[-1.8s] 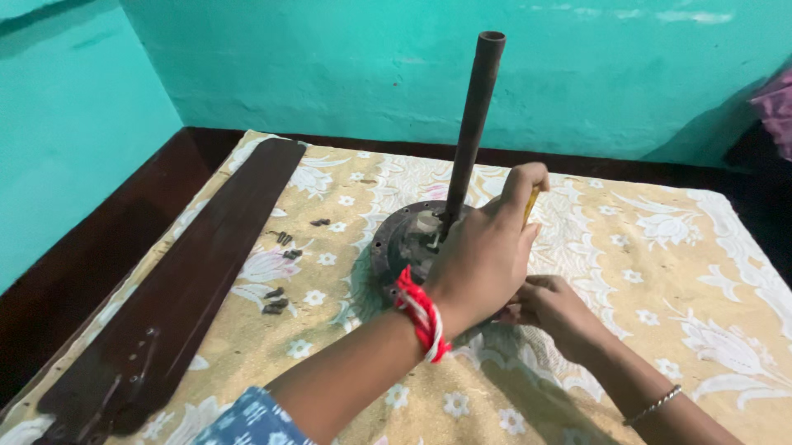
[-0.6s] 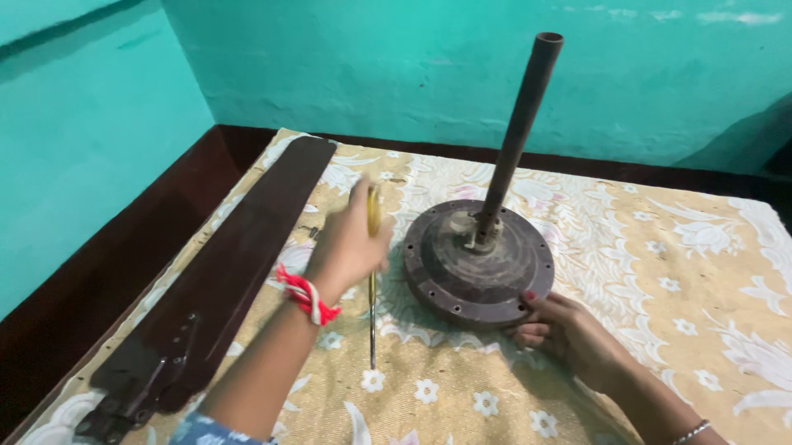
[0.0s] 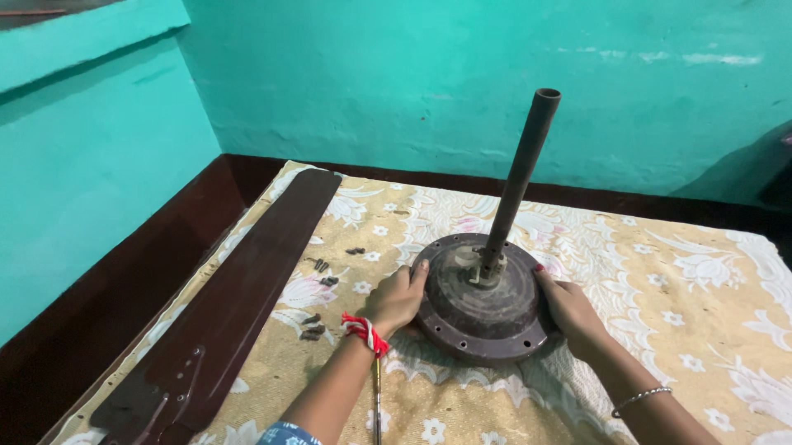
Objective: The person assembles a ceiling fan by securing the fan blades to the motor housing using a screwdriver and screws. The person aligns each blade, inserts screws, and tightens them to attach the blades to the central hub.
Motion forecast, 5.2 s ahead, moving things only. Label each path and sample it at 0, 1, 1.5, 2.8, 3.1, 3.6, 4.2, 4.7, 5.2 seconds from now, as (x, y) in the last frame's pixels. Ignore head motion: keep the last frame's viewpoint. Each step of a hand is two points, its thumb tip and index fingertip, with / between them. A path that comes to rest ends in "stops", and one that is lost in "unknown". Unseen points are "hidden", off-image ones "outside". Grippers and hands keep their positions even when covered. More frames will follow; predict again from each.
yellow-handled screwdriver: (376, 368) (376, 368) (376, 368) (376, 368) (376, 368) (382, 361) (400, 316) (453, 275) (535, 278)
small dark screw: hidden hidden hidden (310, 306) (365, 294) (535, 321) (520, 339) (528, 344) (522, 340)
left hand: (423, 264)/(413, 288) (452, 257)/(451, 242) (440, 248)/(439, 245) (308, 282)/(307, 278) (318, 272)/(318, 273) (397, 331)/(390, 287) (402, 286)/(379, 240) (440, 255)/(407, 196) (519, 273)/(500, 205)
right hand: (543, 270)/(528, 299) (525, 259)/(519, 245) (525, 254)/(529, 232) (326, 311)/(310, 304) (389, 300)/(375, 292) (551, 331)/(540, 311) (534, 348)/(521, 335) (531, 361)/(517, 333) (530, 355)/(521, 340)

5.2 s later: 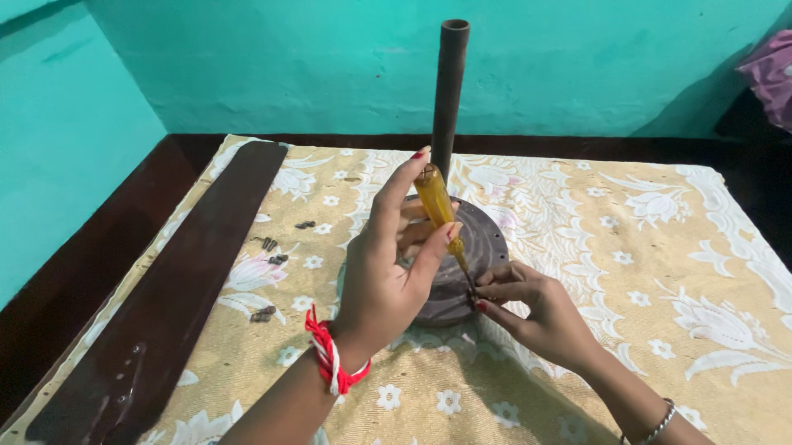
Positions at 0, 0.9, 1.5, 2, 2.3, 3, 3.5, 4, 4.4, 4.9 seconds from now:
yellow-handled screwdriver: (450, 235) (464, 240) (471, 239) (476, 233) (484, 235) (522, 224) (512, 241) (514, 244) (515, 241) (509, 237)
left hand: (450, 231)/(421, 157) (463, 224)/(457, 143) (467, 229)/(467, 146) (500, 204)/(496, 133) (512, 186)/(513, 136) (570, 191)/(578, 140) (563, 180)/(559, 143) (568, 173)/(567, 137) (564, 165)/(560, 146) (554, 148)/(549, 141)

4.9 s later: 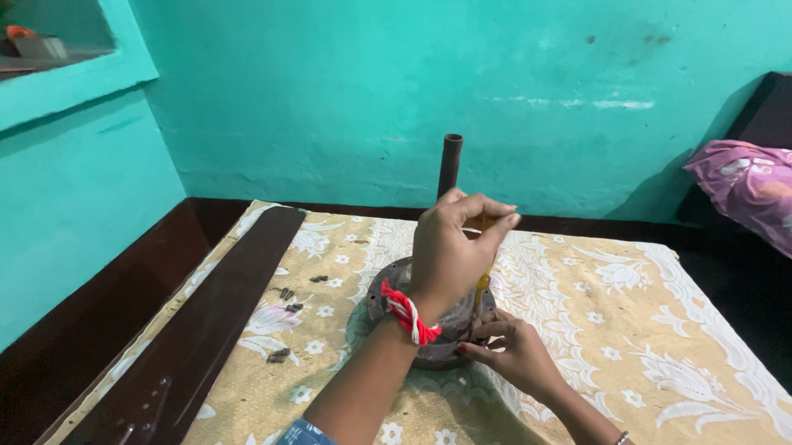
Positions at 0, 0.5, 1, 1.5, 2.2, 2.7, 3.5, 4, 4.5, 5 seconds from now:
yellow-handled screwdriver: (483, 277) (498, 254) (500, 256) (491, 288) (487, 284) (483, 290) (501, 251) (480, 283) (481, 275) (470, 246)
left hand: (513, 220)/(511, 215) (525, 229)/(530, 210) (531, 234)/(525, 217) (530, 233)/(527, 226) (521, 231)/(519, 217) (515, 231)/(515, 217) (530, 240)/(528, 213) (515, 242)/(512, 210) (515, 230)/(518, 222) (491, 213)/(490, 252)
right hand: (465, 351)/(467, 344) (467, 352)/(467, 343) (467, 351)/(465, 341) (466, 353)/(468, 345) (467, 354)/(467, 347) (471, 357)/(466, 346) (474, 357)/(469, 344) (472, 361)/(468, 348) (481, 357)/(477, 332) (485, 316)/(483, 300)

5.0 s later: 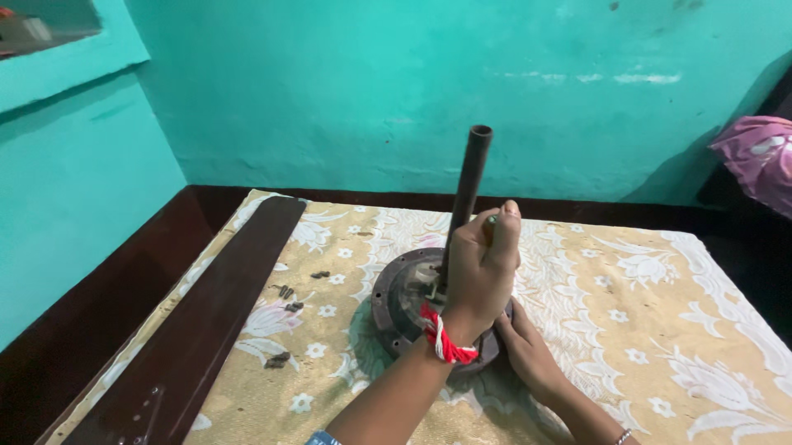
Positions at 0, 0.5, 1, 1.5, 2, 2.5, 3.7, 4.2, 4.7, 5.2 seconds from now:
yellow-handled screwdriver: (488, 247) (524, 261) (499, 251) (497, 259) (496, 257) (494, 258) (493, 260) (484, 254) (489, 259) (500, 254)
left hand: (513, 209)/(510, 254) (556, 233)/(531, 277) (523, 214)/(521, 259) (522, 224)/(519, 266) (521, 220)/(517, 265) (519, 222)/(516, 266) (519, 227)/(517, 267) (507, 224)/(514, 262) (513, 228)/(517, 266) (532, 225)/(517, 272)

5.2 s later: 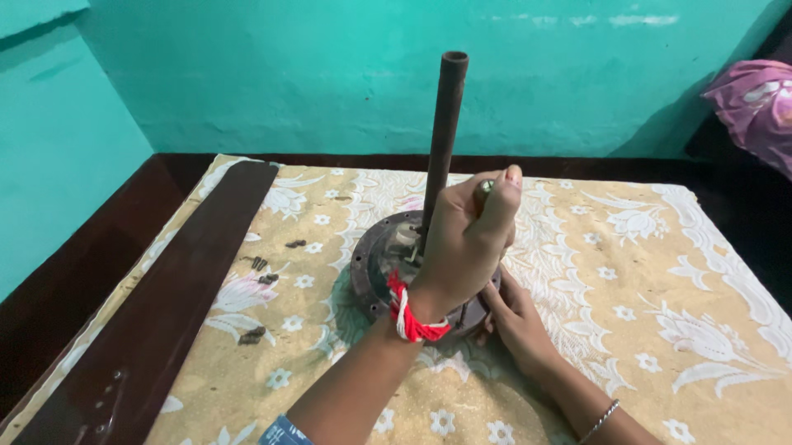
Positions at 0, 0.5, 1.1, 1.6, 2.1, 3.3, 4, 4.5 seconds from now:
yellow-handled screwdriver: (483, 213) (474, 248) (454, 272) (287, 268) (322, 296) (308, 349) stops
fan motor housing with downrod: (424, 274) (423, 273) (423, 276) (410, 283) (401, 269) (424, 272) (426, 267) (402, 271)
left hand: (519, 178)/(502, 233) (521, 189)/(503, 233) (476, 183)/(471, 233) (208, 183)/(238, 222) (286, 248)/(295, 250) (357, 261)/(355, 254) (368, 263)/(363, 271) (307, 253)/(303, 259)
right hand: (484, 284)/(474, 270) (483, 283)/(472, 279) (481, 281)/(472, 268) (433, 281)/(460, 230) (396, 257)/(438, 204) (489, 275)/(480, 270) (498, 261)/(495, 260) (407, 285)/(413, 244)

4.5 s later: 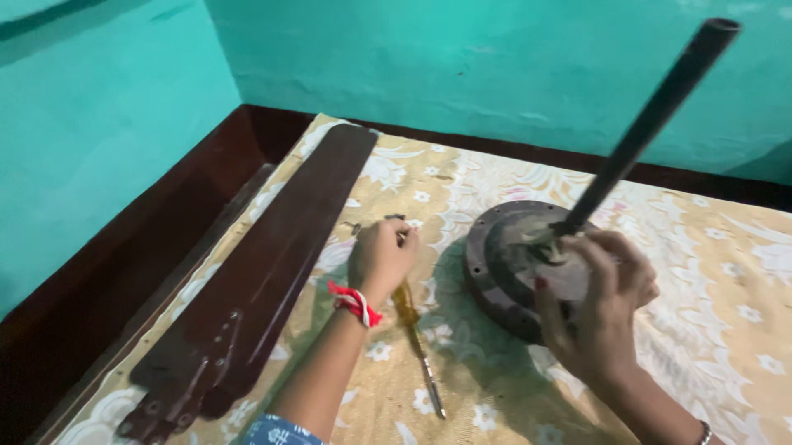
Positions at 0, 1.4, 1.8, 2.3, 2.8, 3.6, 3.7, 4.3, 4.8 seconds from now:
yellow-handled screwdriver: (413, 331) (413, 331) (413, 331) (413, 331) (413, 331) (413, 331) (413, 331) (413, 325) (435, 286)
fan motor housing with downrod: (544, 269) (546, 269) (551, 272) (543, 269) (557, 265) (565, 277) stops
small dark screw: hidden (540, 278) (549, 295) (574, 209) (582, 135) (527, 306) (524, 306) (527, 308) (528, 312)
left hand: (418, 230)/(411, 235) (467, 291)/(464, 277) (460, 298)/(458, 287) (476, 249)/(461, 255) (503, 260)/(490, 271) (452, 255)/(446, 256) (443, 246)/(436, 249) (416, 261)/(395, 252) (438, 232)/(424, 202)
right hand: (545, 285)/(567, 242) (556, 295)/(545, 270) (564, 309)/(552, 284) (574, 218)/(580, 200) (585, 141)/(594, 128) (542, 315)/(529, 297) (541, 315)/(530, 297) (543, 323)/(530, 304) (537, 331)/(530, 308)

